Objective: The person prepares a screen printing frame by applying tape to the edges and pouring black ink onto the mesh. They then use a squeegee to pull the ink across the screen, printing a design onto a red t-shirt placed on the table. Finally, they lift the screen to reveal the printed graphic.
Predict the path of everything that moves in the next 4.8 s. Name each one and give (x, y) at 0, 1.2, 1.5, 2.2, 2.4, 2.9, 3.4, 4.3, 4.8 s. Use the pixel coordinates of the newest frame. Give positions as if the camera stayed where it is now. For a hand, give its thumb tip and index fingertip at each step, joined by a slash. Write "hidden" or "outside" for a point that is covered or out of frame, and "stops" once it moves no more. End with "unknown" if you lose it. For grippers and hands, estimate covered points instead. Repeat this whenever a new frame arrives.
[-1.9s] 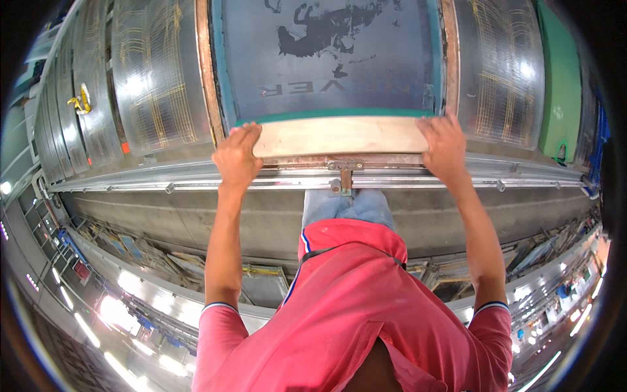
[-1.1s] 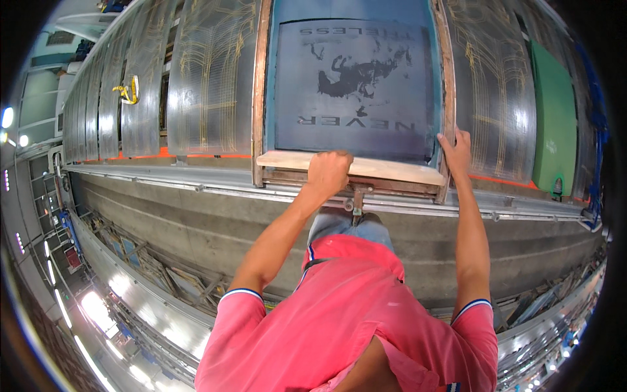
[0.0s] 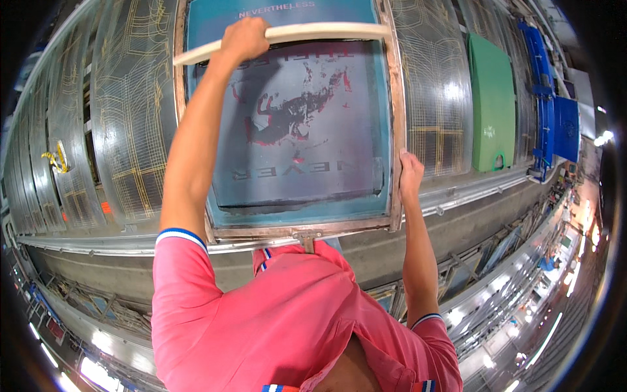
wooden screen printing frame with teal mesh: (289, 88) (271, 79) (162, 105) (133, 137) (127, 142) (123, 131) stops
wooden squeegee with green blade: (282, 34) (276, 222) (186, 226) (139, 230) (140, 233) (137, 236) (133, 242) (132, 246) (135, 250)
left hand: (261, 41)/(268, 35) (267, 228)/(269, 211) (173, 244)/(170, 227) (125, 246)/(127, 230) (126, 248)/(127, 231) (120, 249)/(126, 233) (118, 250)/(121, 235) (118, 251)/(119, 239) (125, 251)/(120, 242)
right hand: (403, 153)/(400, 163) (403, 141)/(392, 142) (261, 145)/(269, 150) (185, 180)/(195, 180) (189, 190)/(195, 183) (280, 208)/(280, 202) (340, 208)/(349, 202) (340, 210)/(345, 204) (342, 215)/(346, 206)

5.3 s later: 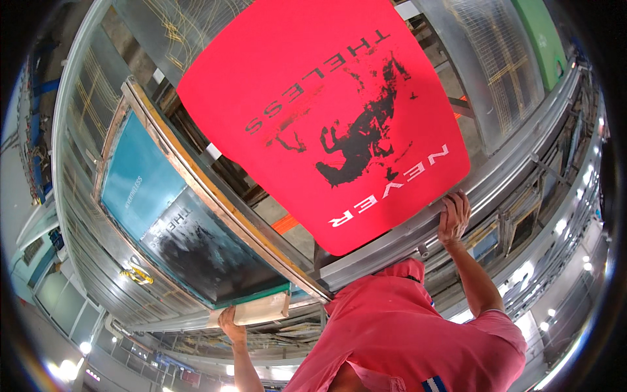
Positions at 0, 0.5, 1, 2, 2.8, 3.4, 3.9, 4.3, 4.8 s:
wooden screen printing frame with teal mesh: (178, 214) (178, 214) (178, 214) (178, 214) (249, 239) (574, 233) (581, 241) (598, 201) hidden
wooden squeegee with green blade: (252, 311) (251, 309) (246, 305) (254, 292) (219, 391) (543, 266) (585, 209) (597, 172) hidden
left hand: (242, 315)/(235, 307) (244, 316)/(234, 307) (238, 312)/(230, 304) (242, 309)/(239, 300) outside/(214, 383) (545, 276)/(545, 258) (590, 212)/(584, 204) (601, 175)/(595, 170) unknown
right hand: (446, 210)/(447, 198) (444, 213)/(446, 200) (442, 207)/(445, 198) (342, 244)/(343, 239) (398, 280)/(383, 263) (524, 285)/(524, 269) (565, 250)/(562, 238) (588, 205)/(583, 196) (594, 200)/(591, 194)

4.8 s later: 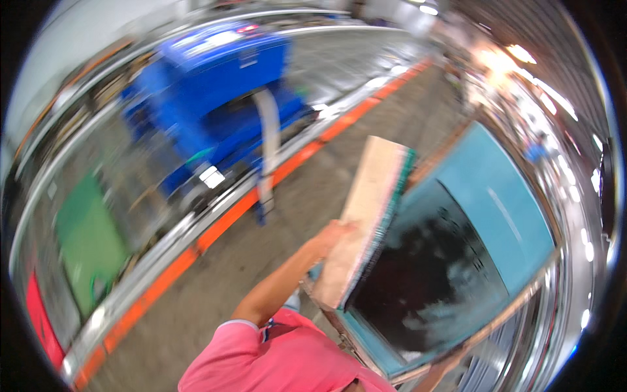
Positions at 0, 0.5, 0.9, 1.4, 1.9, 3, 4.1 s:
wooden screen printing frame with teal mesh: (451, 250) (468, 247) (450, 173) (465, 143) (459, 119) (466, 94) (466, 82)
wooden squeegee with green blade: (364, 223) (390, 200) (386, 154) (417, 115) (421, 103) (441, 83) (446, 72)
left hand: (359, 227)/(360, 235) (388, 189)/(389, 196) (381, 144)/(387, 151) (413, 109)/(417, 115) (419, 97)/(421, 101) (440, 80)/(441, 84) (444, 70)/(445, 72)
right hand: (469, 346)/(461, 337) (469, 338)/(459, 335) (487, 233)/(478, 238) (491, 191)/(483, 192) (488, 150)/(482, 153) (486, 116)/(483, 118) (479, 96)/(476, 98)

